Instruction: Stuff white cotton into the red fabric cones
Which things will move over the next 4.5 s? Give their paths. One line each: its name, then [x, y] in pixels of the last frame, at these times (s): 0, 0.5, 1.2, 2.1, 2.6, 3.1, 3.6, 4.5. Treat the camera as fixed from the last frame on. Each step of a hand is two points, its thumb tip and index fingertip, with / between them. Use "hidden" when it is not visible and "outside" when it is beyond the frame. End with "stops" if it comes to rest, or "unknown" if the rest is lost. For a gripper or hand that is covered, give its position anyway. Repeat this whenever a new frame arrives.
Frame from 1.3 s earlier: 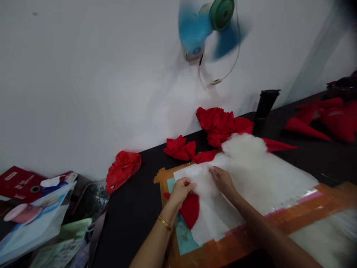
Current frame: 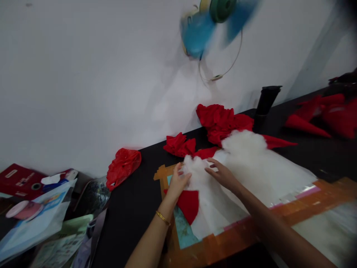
white cotton tuft: [196, 171] [195, 168] [197, 174] [195, 174] [197, 173] [197, 174] [195, 179] [193, 177]
left hand: [190, 174]/[185, 165] [193, 178]/[196, 176] [193, 176]/[197, 172] [189, 177]/[186, 172] [194, 180]/[191, 163] [189, 176]/[192, 177] [191, 182]/[196, 178] [190, 176]/[191, 174]
right hand: [207, 169]/[207, 163] [203, 175]/[198, 169] [204, 174]/[193, 169] [207, 173]/[201, 171] [207, 180]/[203, 164] [207, 176]/[203, 176] [200, 183]/[194, 173] [197, 180]/[194, 177]

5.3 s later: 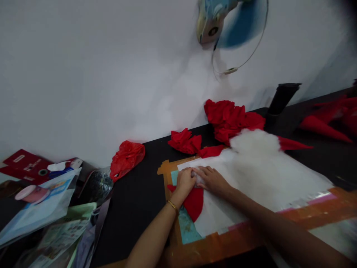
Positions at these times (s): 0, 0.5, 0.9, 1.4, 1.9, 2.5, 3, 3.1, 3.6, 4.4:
red fabric cone: [193, 201] [188, 192] [191, 196] [193, 197] [197, 184] [188, 188] [191, 188] [192, 189] [176, 185] [187, 191]
white cotton tuft: [197, 177] [203, 172] [224, 193] [220, 207] [212, 208] [199, 197] [196, 197] [196, 197] [193, 196] hidden
left hand: [193, 176]/[196, 173] [208, 208]/[202, 198] [197, 198]/[195, 198] [193, 191]/[193, 190] [208, 203]/[212, 202] [187, 179]/[183, 176] [201, 187]/[191, 179] [203, 189]/[191, 180] [180, 180]/[185, 181] [195, 190]/[192, 185]
right hand: [198, 184]/[192, 170] [205, 171]/[202, 173] [225, 191]/[216, 188] [221, 204]/[214, 208] [208, 194]/[200, 195] [198, 190]/[193, 192] [196, 192]/[189, 193] [197, 192]/[190, 191] [197, 204]/[195, 185] [197, 214]/[188, 213]

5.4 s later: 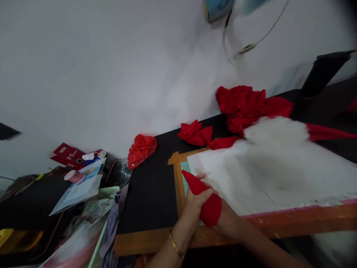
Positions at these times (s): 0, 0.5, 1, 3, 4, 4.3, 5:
red fabric cone: [203, 195] [202, 197] [195, 194] hidden [193, 181] [186, 183] [196, 191]
white cotton tuft: hidden hidden hidden [191, 184] [199, 189] [201, 191] hidden
left hand: [213, 189]/[205, 177] [199, 180]/[198, 181] [188, 176]/[191, 179] unknown

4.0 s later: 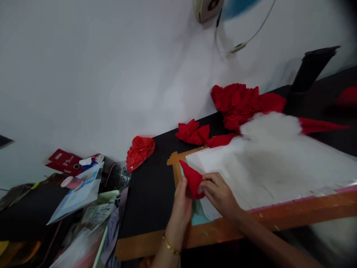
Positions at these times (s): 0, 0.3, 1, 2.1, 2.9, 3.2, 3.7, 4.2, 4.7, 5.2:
red fabric cone: [192, 179] [185, 182] [196, 189] [197, 193] [196, 191] [195, 191] [199, 191] [196, 192] [183, 186] [175, 186]
white cotton tuft: [198, 187] [201, 189] hidden hidden hidden hidden hidden hidden [198, 194] [185, 192]
left hand: [185, 176]/[190, 173] [187, 177]/[185, 173] [204, 188]/[198, 178] [182, 184]/[191, 177] [194, 186]/[194, 182] [193, 185]/[191, 182] [197, 189]/[196, 183] [203, 187]/[202, 184] [179, 179]/[184, 178] [178, 181]/[179, 180]
right hand: [203, 187]/[198, 189] [207, 191]/[204, 184] [204, 205]/[197, 202] [203, 206]/[193, 199] [204, 206]/[196, 199] [206, 205]/[199, 199] unknown

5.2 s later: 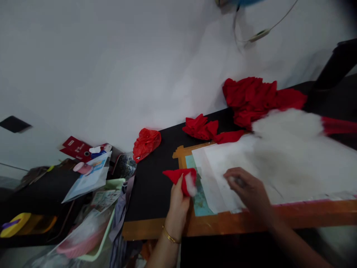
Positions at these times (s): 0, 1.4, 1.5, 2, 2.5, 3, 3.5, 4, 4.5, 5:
red fabric cone: [181, 178] [199, 177] [199, 177] [198, 177] [208, 184] [210, 184] [201, 177] [201, 174] [203, 181] [207, 177]
white cotton tuft: [191, 185] [204, 188] hidden hidden hidden hidden [201, 195] [209, 192] hidden hidden
left hand: [185, 173]/[185, 173] [197, 186]/[194, 179] [197, 187]/[192, 181] [206, 181]/[201, 176] [209, 187]/[206, 177] [207, 178]/[209, 186] [194, 170]/[197, 169] [193, 170]/[194, 168] [193, 173]/[196, 168] [209, 179]/[204, 170]
right hand: [229, 177]/[225, 176] [209, 182]/[204, 173] [211, 186]/[205, 176] [213, 191]/[208, 186] [209, 180]/[209, 180] [210, 173]/[208, 178] [213, 167]/[212, 162] [215, 188]/[210, 184] [213, 190]/[205, 187] [214, 196]/[206, 192]

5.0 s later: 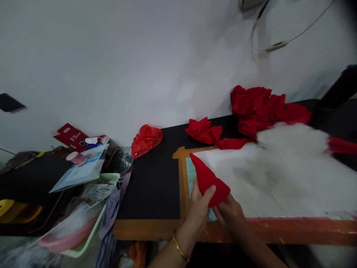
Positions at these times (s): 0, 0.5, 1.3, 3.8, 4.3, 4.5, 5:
red fabric cone: [209, 182] [207, 181] [204, 181] [211, 198] [210, 192] [208, 191] [195, 181]
left hand: [213, 185]/[207, 175] [211, 183]/[208, 176] [205, 184]/[203, 179] [209, 185]/[207, 179] [202, 180]/[202, 178] [202, 181]/[199, 177] [190, 172]/[189, 169]
right hand: [215, 202]/[208, 197] [213, 201]/[206, 193] [218, 206]/[209, 194] [203, 208]/[200, 186] unknown

